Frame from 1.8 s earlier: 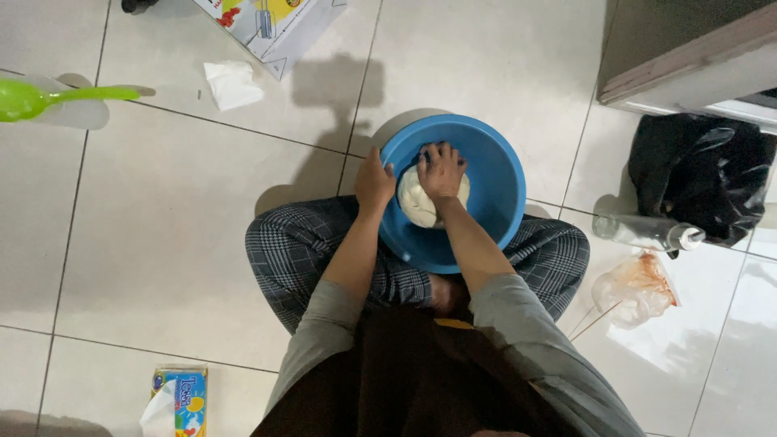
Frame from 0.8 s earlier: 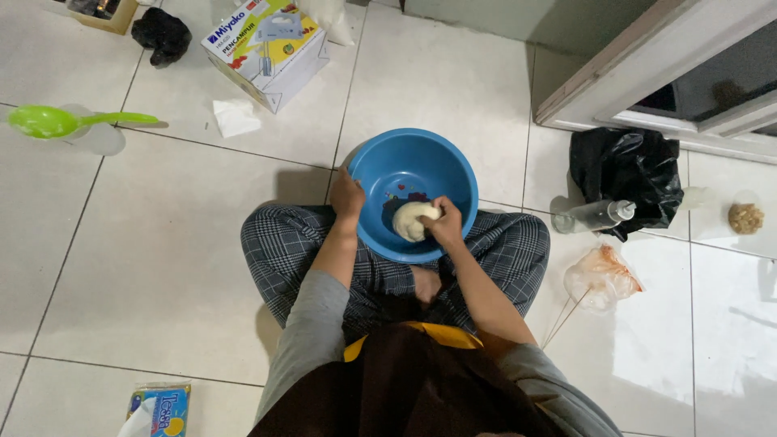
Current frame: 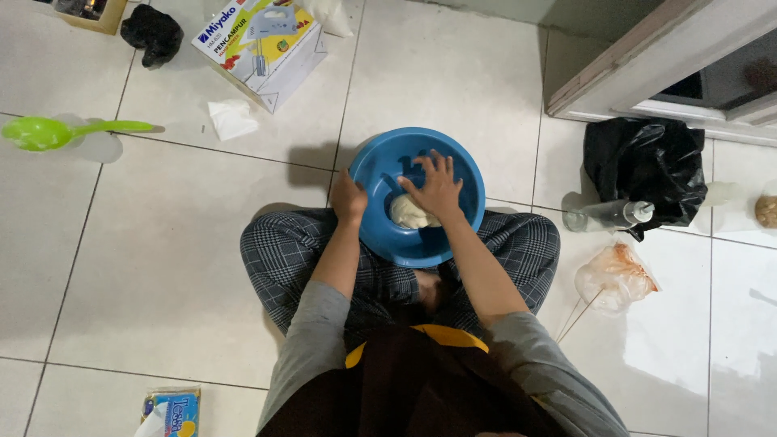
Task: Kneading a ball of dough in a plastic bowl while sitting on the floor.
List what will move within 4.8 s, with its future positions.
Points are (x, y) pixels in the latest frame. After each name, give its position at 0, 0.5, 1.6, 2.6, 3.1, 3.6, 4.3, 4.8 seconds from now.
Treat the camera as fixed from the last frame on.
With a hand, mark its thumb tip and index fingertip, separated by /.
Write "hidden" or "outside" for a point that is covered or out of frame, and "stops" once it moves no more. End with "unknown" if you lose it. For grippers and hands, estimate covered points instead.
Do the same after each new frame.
ball of white dough: (415, 211) (410, 215) (409, 193) (420, 205) (422, 213) (419, 225) (407, 207) (404, 204)
right hand: (397, 180)/(414, 163) (372, 217)/(383, 201) (384, 165)/(387, 162) (394, 182)/(395, 180) (392, 220)/(399, 203) (420, 231)/(431, 224) (407, 205)/(415, 204) (381, 196)/(392, 184)

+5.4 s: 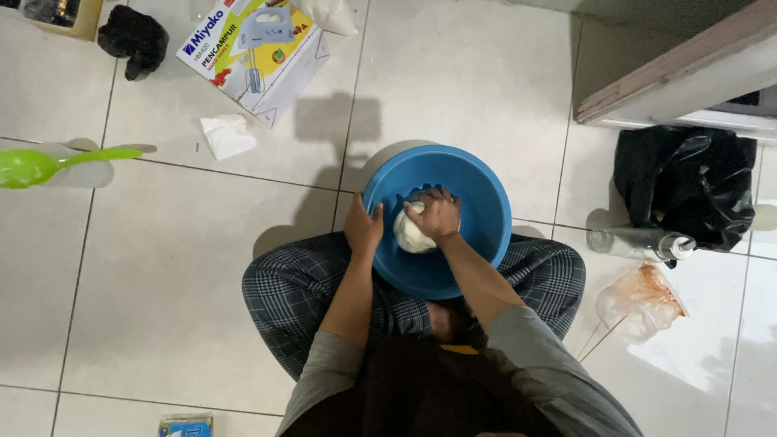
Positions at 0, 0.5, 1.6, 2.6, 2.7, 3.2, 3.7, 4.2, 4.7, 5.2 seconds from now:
ball of white dough: (419, 227) (424, 223) (429, 239) (424, 229) (420, 235) (417, 238) (416, 239) (412, 268) (417, 259) (416, 237)
right hand: (402, 205)/(417, 202) (408, 195)/(417, 196) (419, 216)/(430, 218) (419, 242)/(426, 232) (416, 258)/(416, 247) (427, 247)/(417, 241) (413, 211)/(420, 210) (393, 255)/(410, 248) (380, 256)/(396, 240) (381, 213)/(397, 210)

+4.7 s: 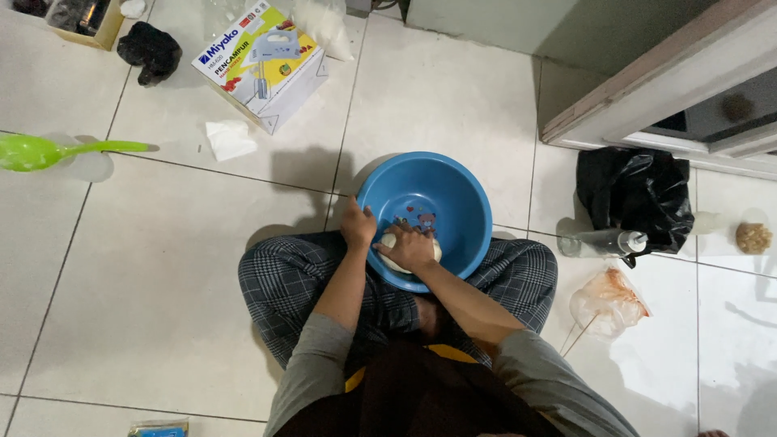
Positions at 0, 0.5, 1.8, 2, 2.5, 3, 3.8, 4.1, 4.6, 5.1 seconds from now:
ball of white dough: (409, 250) (408, 232) (411, 225) (414, 226) (414, 245) (414, 258) (418, 225) (412, 230) (410, 229) (409, 224)
right hand: (375, 246)/(390, 234) (376, 210)/(390, 210) (391, 191)/(403, 196) (393, 192)/(406, 195) (389, 229)/(391, 227) (410, 266)/(416, 245) (427, 244)/(438, 203) (393, 224)/(410, 204) (383, 221)/(392, 208) (376, 215)/(382, 201)

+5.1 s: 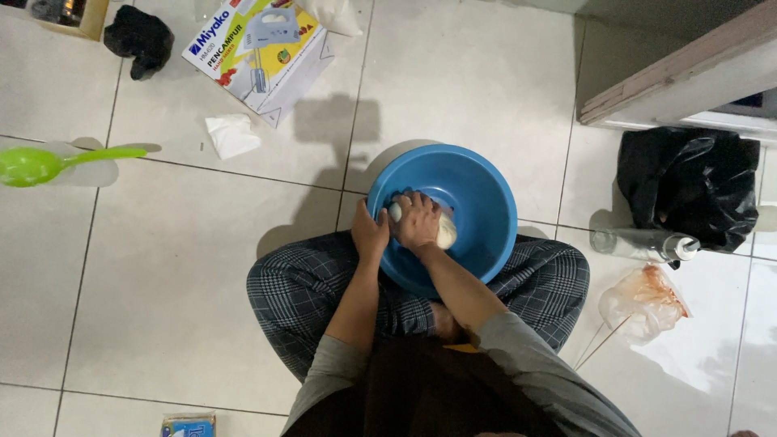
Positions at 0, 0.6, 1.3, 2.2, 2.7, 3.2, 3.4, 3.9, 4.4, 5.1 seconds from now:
ball of white dough: (424, 226) (423, 212) (425, 221) (427, 258) (448, 252) (431, 249) (427, 254) (432, 248) (436, 249) (438, 228)
left hand: (384, 210)/(370, 203) (382, 211)/(370, 203) (378, 216)/(370, 207) (371, 219)/(357, 203) (369, 225)/(357, 207) (371, 220)/(358, 204) (371, 219)/(356, 205) (372, 216)/(354, 201) (375, 214)/(361, 204) (383, 216)/(369, 211)
right hand: (388, 217)/(395, 201) (387, 195)/(401, 191) (393, 196)/(405, 193) (409, 281)/(416, 258) (457, 248)/(476, 245) (433, 251)/(437, 224) (436, 243)/(447, 236) (396, 238)/(412, 219) (403, 244)/(414, 225) (401, 208)/(414, 206)

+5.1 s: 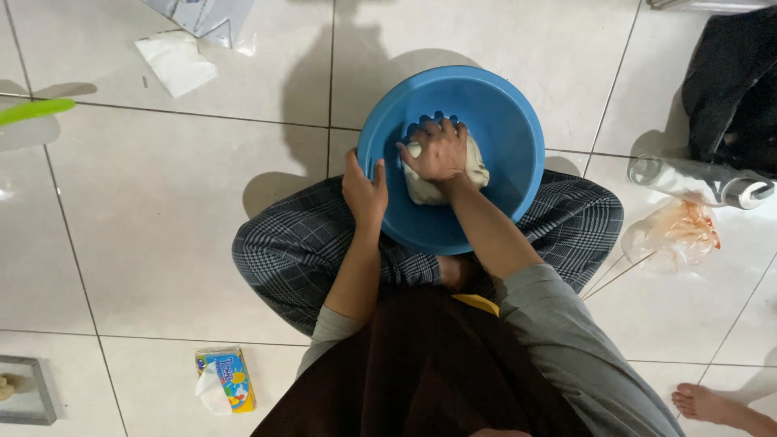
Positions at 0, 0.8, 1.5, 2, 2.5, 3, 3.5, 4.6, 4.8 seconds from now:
ball of white dough: (443, 166) (448, 153) (449, 207) (443, 170) (442, 188) (434, 174) (437, 221) (431, 192) (434, 183)
blue plastic bowl: (450, 159) (455, 154) (447, 154) (444, 152) (445, 151) (451, 160) (446, 159) (451, 176) (452, 178)
left hand: (377, 158)/(360, 151) (378, 158)/(365, 145) (371, 152)/(352, 137) (369, 156)/(357, 143) (371, 157)/(350, 142) (376, 162)/(360, 148) (372, 163)/(359, 150) (372, 173)/(363, 162) (374, 175)/(361, 164)
right hand: (398, 145)/(414, 140) (408, 111)/(422, 115) (426, 210)/(442, 198) (434, 188)/(444, 179) (447, 231)/(453, 225) (429, 130)/(440, 120) (409, 223)/(418, 222) (395, 164)/(410, 160) (399, 145)/(413, 147)

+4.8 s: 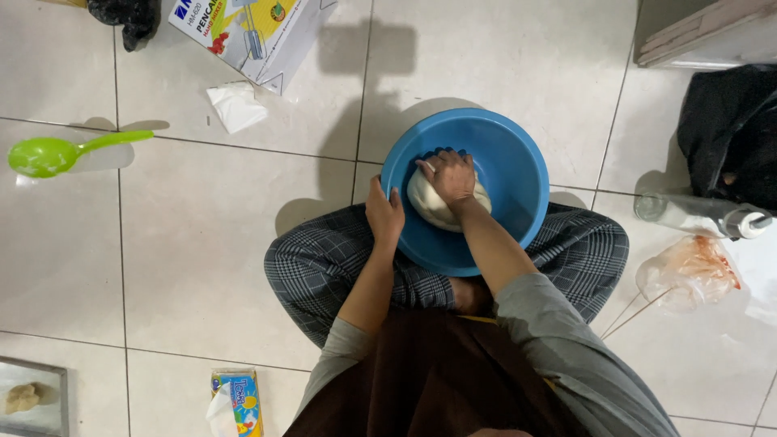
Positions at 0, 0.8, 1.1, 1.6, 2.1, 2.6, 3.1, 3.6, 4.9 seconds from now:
ball of white dough: (447, 197) (451, 187) (453, 200) (456, 226) (450, 245) (445, 212) (440, 220) (443, 209) (442, 188)
blue plastic bowl: (464, 192) (468, 189) (468, 190) (463, 177) (458, 184) (456, 184) (449, 182) (447, 182) (458, 186)
left hand: (392, 187)/(381, 178) (394, 184)/(383, 174) (395, 182)/(385, 171) (392, 174)/(376, 162) (389, 182)/(372, 168) (386, 187)/(372, 172) (382, 184)/(368, 171) (379, 182)/(367, 169) (388, 183)/(381, 174)
right hand: (416, 161)/(429, 164) (431, 143)/(439, 151) (432, 161)/(437, 158) (423, 231)/(430, 221) (448, 240)/(448, 225) (464, 213)/(468, 207) (432, 215)/(439, 204) (409, 212)/(419, 184) (397, 163)/(407, 154)

